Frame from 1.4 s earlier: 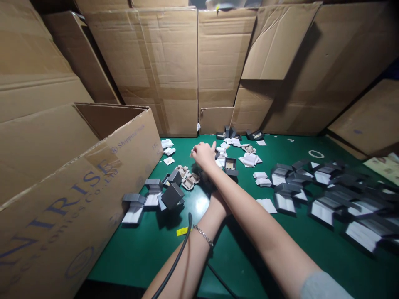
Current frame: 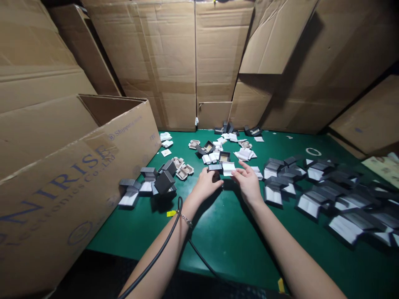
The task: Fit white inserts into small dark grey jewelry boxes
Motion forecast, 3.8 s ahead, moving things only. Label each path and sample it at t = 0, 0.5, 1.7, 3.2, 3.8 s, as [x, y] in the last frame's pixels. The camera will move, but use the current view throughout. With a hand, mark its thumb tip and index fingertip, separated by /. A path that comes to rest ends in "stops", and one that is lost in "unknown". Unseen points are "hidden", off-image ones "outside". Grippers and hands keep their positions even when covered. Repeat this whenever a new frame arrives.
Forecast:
dark grey jewelry box: [215, 172] [217, 175] [227, 174] [228, 174] [224, 176]
white box insert: [228, 169] [231, 166] [229, 178] hidden hidden
left hand: [223, 182]/[219, 175] [222, 190]/[221, 176] [234, 191]/[225, 160] [226, 180]/[224, 163] [224, 184]/[225, 168]
right hand: [231, 170]/[237, 162] [233, 170]/[237, 165] [231, 178]/[239, 176] [227, 180]/[224, 175] [228, 182]/[222, 176]

